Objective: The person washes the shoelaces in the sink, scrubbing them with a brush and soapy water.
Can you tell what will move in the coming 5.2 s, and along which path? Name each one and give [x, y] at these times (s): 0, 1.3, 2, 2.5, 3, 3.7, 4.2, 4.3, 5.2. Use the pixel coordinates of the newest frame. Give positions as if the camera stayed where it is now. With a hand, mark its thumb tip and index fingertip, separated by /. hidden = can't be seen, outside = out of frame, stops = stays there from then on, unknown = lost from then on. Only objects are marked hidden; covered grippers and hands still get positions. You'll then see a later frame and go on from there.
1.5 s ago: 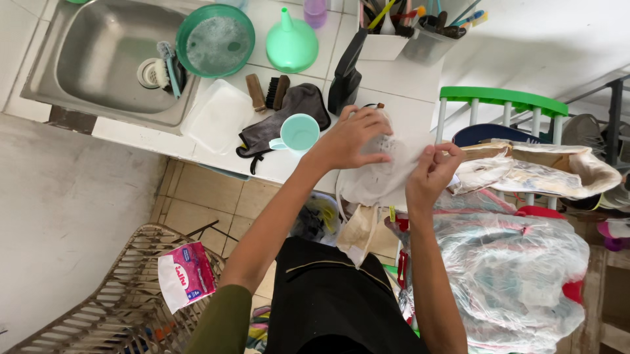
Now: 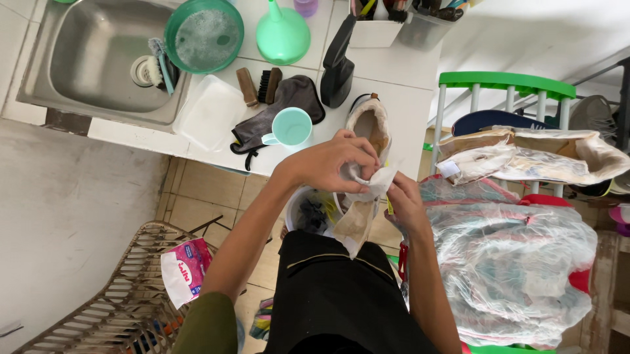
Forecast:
yellow toothbrush: [390, 204] [390, 204] [390, 204] [390, 204] [390, 204] [342, 131] [296, 130] [305, 136] [405, 217]
white tissue sheet: [374, 181] [371, 178] [371, 178] [351, 239] [350, 235] [348, 234] [348, 234] [348, 234] [352, 222]
left hand: [371, 190]/[360, 183] [376, 189]/[369, 177] [357, 171]/[362, 149] [354, 229]/[357, 217] [354, 216]/[346, 199] [323, 194]/[325, 187] [324, 205]/[329, 204] [328, 203]/[333, 203] [346, 207]/[341, 195]
right hand: [388, 182]/[375, 172] [367, 192]/[375, 178] [380, 192]/[387, 177] [364, 260]/[359, 258] [402, 178]/[406, 175] [354, 142]/[356, 142] [311, 131]/[315, 131] [322, 142]/[332, 140] [405, 239]/[406, 236]

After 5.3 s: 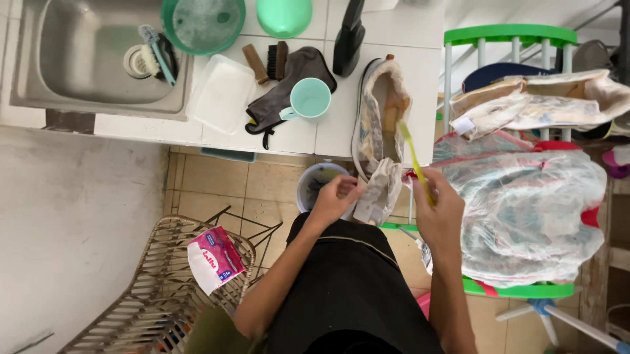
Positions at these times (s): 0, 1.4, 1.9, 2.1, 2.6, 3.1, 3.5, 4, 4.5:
yellow toothbrush: [416, 165] [404, 204] [376, 128] [330, 100] [367, 146] [398, 227] [418, 215] [404, 158] [380, 126]
beige canvas shoe: [382, 123] [379, 124] [380, 122] [373, 136] [378, 124] [377, 123] [379, 124] [376, 124] [372, 117]
white tissue sheet: [379, 193] [382, 193] [382, 195] [380, 197] [383, 195] [380, 192] [380, 192] [376, 185] [361, 178]
left hand: [362, 188]/[356, 181] [367, 214]/[362, 208] [373, 218]/[365, 208] [356, 209]/[362, 208] [368, 219]/[364, 208] [367, 216]/[365, 213] [367, 216]/[363, 210] [367, 203]/[362, 203] [337, 195]/[342, 193]
right hand: [417, 178]/[419, 168] [414, 213]/[414, 205] [388, 140]/[392, 132] [344, 103]/[344, 100] [381, 154]/[389, 152] [412, 243]/[410, 235] [430, 235]/[427, 229] [393, 181]/[397, 177] [389, 146]/[388, 139]

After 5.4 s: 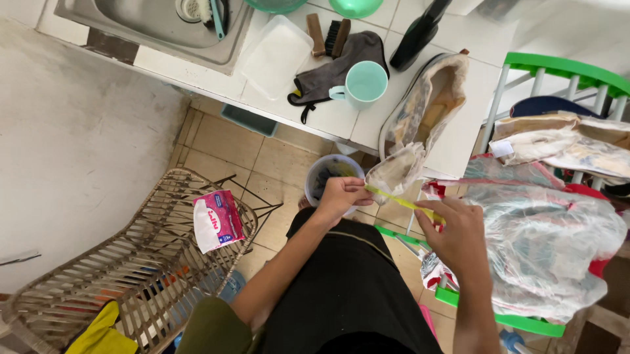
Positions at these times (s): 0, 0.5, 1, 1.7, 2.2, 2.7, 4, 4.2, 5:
yellow toothbrush: [404, 203] [430, 177] [378, 93] [432, 182] [464, 175] [441, 174] [432, 184] [454, 183] [465, 172]
beige canvas shoe: [423, 113] [424, 116] [440, 106] [424, 116] [428, 114] [430, 115] [431, 109] [427, 114] [425, 119]
white tissue sheet: [396, 172] [392, 176] [392, 177] [394, 173] [400, 171] [400, 174] [407, 171] [398, 173] [435, 108]
left hand: [373, 192]/[368, 185] [373, 187]/[369, 184] [375, 199]/[371, 174] [375, 187]/[369, 177] [379, 196]/[375, 184] [379, 200]/[378, 192] [401, 171]/[409, 161] [376, 218]/[384, 192] [447, 86]/[474, 86]
right hand: [413, 213]/[415, 207] [437, 193]/[443, 186] [388, 94]/[388, 94] [443, 196]/[443, 188] [477, 193]/[480, 185] [449, 183]/[450, 181] [441, 201]/[441, 197] [461, 207]/[462, 201] [475, 186]/[479, 177]

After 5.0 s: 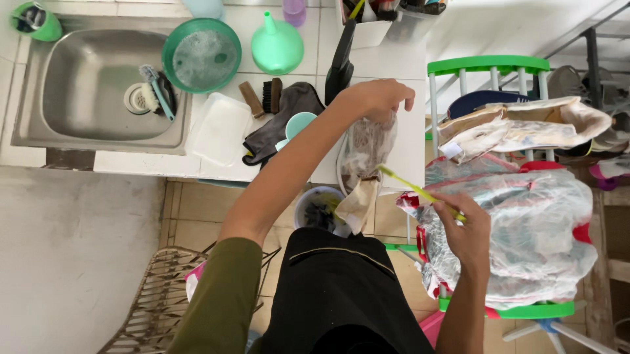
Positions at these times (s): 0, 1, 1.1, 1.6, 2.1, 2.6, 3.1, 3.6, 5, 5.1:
yellow toothbrush: [418, 191] [312, 134] [329, 131] [389, 168] [365, 165] [320, 145] [405, 165] [328, 140] [402, 164] [374, 151]
beige canvas shoe: [368, 152] [351, 144] [351, 144] [364, 148] [358, 149] [378, 134] [363, 147] [379, 136] [368, 144] [368, 143]
white tissue sheet: [371, 143] [354, 123] [354, 123] [369, 137] [362, 138] [377, 130] [370, 141] [377, 134] [373, 138] [372, 134]
left hand: [381, 115]/[404, 109] [307, 169]/[310, 167] [308, 150]/[310, 146] [364, 129]/[361, 113] [371, 136]/[364, 117] [372, 125]/[373, 119] [390, 134]/[364, 113] [392, 127]/[376, 121] [390, 111]/[389, 100] [372, 108]/[371, 92]
right hand: [431, 202]/[432, 192] [324, 135]/[326, 132] [341, 135]/[344, 128] [401, 172]/[403, 168] [377, 167]/[379, 165] [330, 148]/[329, 147] [424, 166]/[423, 164] [335, 144]/[337, 144] [424, 175]/[421, 173] [393, 164]/[393, 158]

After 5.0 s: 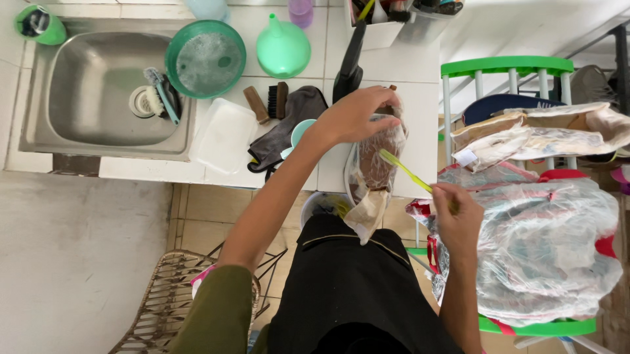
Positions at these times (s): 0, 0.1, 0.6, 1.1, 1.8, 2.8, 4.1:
yellow toothbrush: [411, 176] [381, 164] [350, 148] [423, 173] [413, 174] [441, 166] [306, 138]
white tissue sheet: [380, 150] [379, 148] [375, 133] [377, 160] [381, 165] [383, 162] [379, 152]
left hand: [398, 122]/[397, 109] [379, 121]/[379, 103] [366, 108]/[375, 100] [391, 148]/[399, 133] [389, 159]/[394, 146] [398, 163]/[406, 133] [284, 167]/[288, 167]
right hand: [434, 188]/[431, 186] [402, 178]/[402, 171] [354, 148]/[358, 145] [441, 184]/[436, 183] [433, 185]/[424, 186] [455, 179]/[448, 186] [323, 141]/[321, 140]

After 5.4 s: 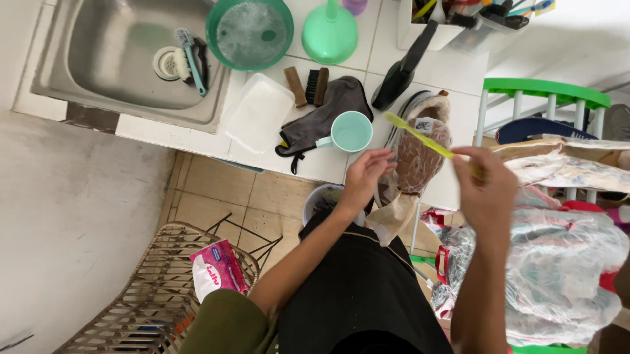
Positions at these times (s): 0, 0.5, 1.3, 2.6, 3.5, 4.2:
yellow toothbrush: [429, 143] [391, 135] [435, 190] [456, 191] [446, 227] [412, 182]
beige canvas shoe: [413, 157] [407, 158] [414, 160] [426, 160] [420, 151] [412, 154]
white tissue sheet: [421, 155] [421, 155] [419, 153] [425, 155] [395, 215] [396, 220]
left hand: [387, 162]/[391, 153] [363, 135]/[363, 124] [423, 138]/[415, 124] [454, 143]/[423, 123] [378, 266]/[390, 243] [392, 220]/[385, 209]
right hand: [457, 158]/[454, 152] [402, 138]/[405, 134] [446, 199]/[449, 193] [476, 196]/[476, 191] [466, 239]/[465, 237] [429, 201]/[430, 194]

